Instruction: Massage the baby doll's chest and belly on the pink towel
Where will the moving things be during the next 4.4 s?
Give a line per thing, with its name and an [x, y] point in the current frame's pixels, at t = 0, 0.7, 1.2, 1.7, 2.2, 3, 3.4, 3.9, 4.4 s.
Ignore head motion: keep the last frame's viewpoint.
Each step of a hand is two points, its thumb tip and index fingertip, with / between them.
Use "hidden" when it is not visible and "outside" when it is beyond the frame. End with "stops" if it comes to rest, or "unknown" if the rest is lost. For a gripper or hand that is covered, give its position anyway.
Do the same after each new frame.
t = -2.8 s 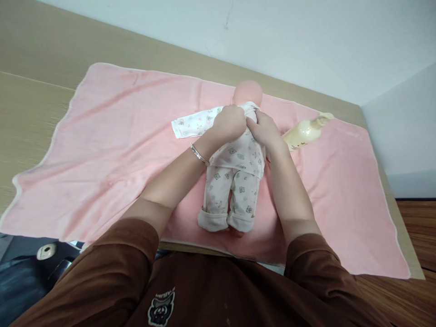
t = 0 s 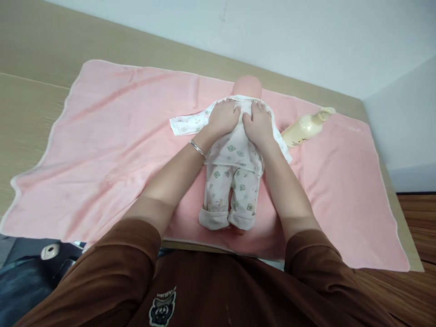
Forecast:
left hand: [237, 106]/[237, 107] [237, 106]/[239, 106] [245, 115]/[240, 125] [240, 108]/[239, 110] [237, 109]/[241, 114] [235, 106]/[238, 112] [239, 119]/[238, 125] [244, 108]/[238, 105] [243, 108]/[238, 105]
right hand: [246, 115]/[250, 103] [244, 114]/[253, 102] [245, 111]/[255, 101] [245, 117]/[240, 116] [241, 122]/[241, 115] [244, 121]/[244, 117] [253, 110]/[253, 115] [248, 119]/[247, 122] [249, 107]/[248, 114]

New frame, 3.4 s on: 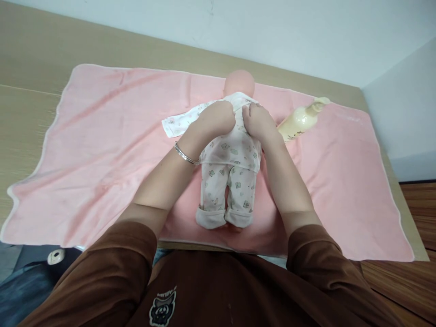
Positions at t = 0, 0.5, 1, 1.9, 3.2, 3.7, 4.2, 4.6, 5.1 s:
left hand: [232, 116]/[231, 122] [236, 103]/[231, 102] [235, 104]/[231, 101] [237, 108]/[232, 103] [230, 104]/[233, 108] [235, 110]/[237, 116] [237, 110]/[235, 108] [234, 110]/[236, 115] [232, 106]/[230, 106]
right hand: [245, 105]/[247, 110] [240, 115]/[240, 118] [242, 102]/[242, 110] [242, 102]/[242, 109] [235, 115]/[235, 107] [240, 106]/[242, 105] [242, 104]/[243, 108] [239, 108]/[244, 110] [239, 109]/[240, 108]

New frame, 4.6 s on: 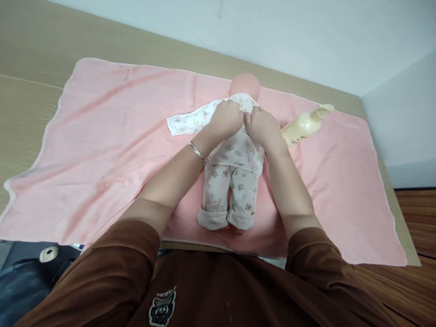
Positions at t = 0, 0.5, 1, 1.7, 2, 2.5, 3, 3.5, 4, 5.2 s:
left hand: [239, 112]/[241, 117] [238, 108]/[234, 107] [238, 107]/[235, 103] [237, 105]/[236, 102] [231, 104]/[232, 102] [232, 104]/[235, 101] [232, 104]/[233, 103] [263, 107]/[267, 89] [319, 62]/[340, 96] [233, 42]/[263, 38]
right hand: [244, 110]/[248, 112] [244, 111]/[245, 110] [243, 111]/[247, 102] [248, 107]/[255, 84] [238, 119]/[233, 105] [249, 105]/[239, 89] [249, 109]/[248, 89] [340, 62]/[353, 31] [332, 70]/[324, 62] [315, 87]/[308, 87]

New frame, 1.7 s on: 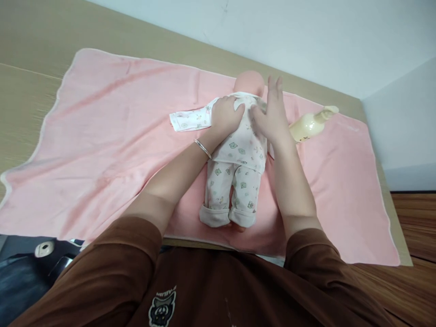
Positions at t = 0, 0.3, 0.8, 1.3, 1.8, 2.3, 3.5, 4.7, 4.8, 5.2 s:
left hand: [242, 104]/[240, 101] [235, 102]/[237, 100] [237, 103]/[239, 100] [236, 102]/[238, 101] [268, 107]/[273, 88] [327, 63]/[346, 99] [245, 39]/[276, 36] [268, 56]/[290, 60] [267, 49]/[283, 49] [238, 86]/[243, 97]
right hand: [253, 106]/[260, 83] [242, 118]/[237, 103] [255, 104]/[245, 88] [254, 108]/[253, 88] [351, 64]/[364, 34] [339, 72]/[331, 64] [321, 89]/[313, 88] unknown

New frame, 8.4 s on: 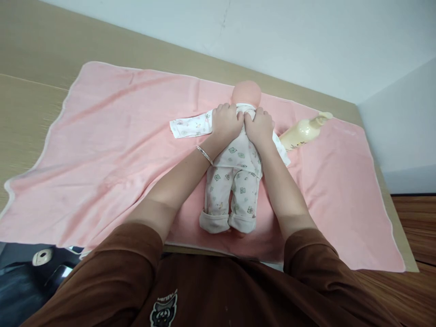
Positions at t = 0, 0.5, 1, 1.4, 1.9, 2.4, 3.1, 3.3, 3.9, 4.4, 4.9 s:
left hand: [238, 111]/[236, 114] [239, 116]/[238, 120] [234, 108]/[235, 117] [245, 119]/[240, 126] [239, 111]/[236, 114] [237, 113]/[235, 121] [237, 110]/[232, 114] [237, 110]/[234, 113] [237, 110]/[233, 111] [242, 115]/[240, 113] [240, 112]/[235, 115]
right hand: [246, 113]/[252, 115] [247, 111]/[252, 116] [241, 121]/[247, 122] [249, 114]/[251, 114] [246, 117]/[245, 118] [241, 120]/[247, 111] [248, 112]/[252, 115] [248, 112]/[252, 115] [249, 114]/[253, 115] [249, 113]/[252, 114] [245, 120]/[245, 121]

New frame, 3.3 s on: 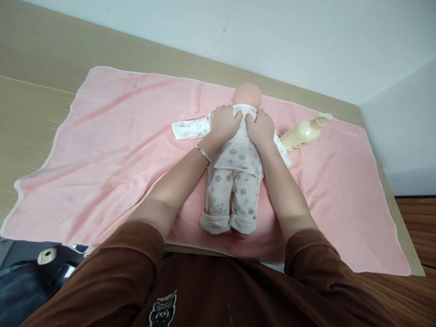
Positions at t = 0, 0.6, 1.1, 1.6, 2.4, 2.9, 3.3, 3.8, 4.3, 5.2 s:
left hand: [238, 111]/[235, 115] [238, 111]/[234, 113] [243, 117]/[240, 115] [240, 113]/[236, 116] [239, 116]/[237, 119] [240, 120]/[237, 108] [241, 111]/[240, 106] [239, 119]/[241, 117] [241, 126]/[246, 112] [239, 111]/[236, 112]
right hand: [249, 114]/[253, 117] [249, 115]/[254, 116] [250, 114]/[253, 115] [246, 121]/[246, 122] [246, 120]/[249, 115] [245, 120]/[252, 112] [245, 116]/[250, 106] [243, 120]/[255, 108] [250, 114]/[260, 108] [245, 115]/[252, 115]

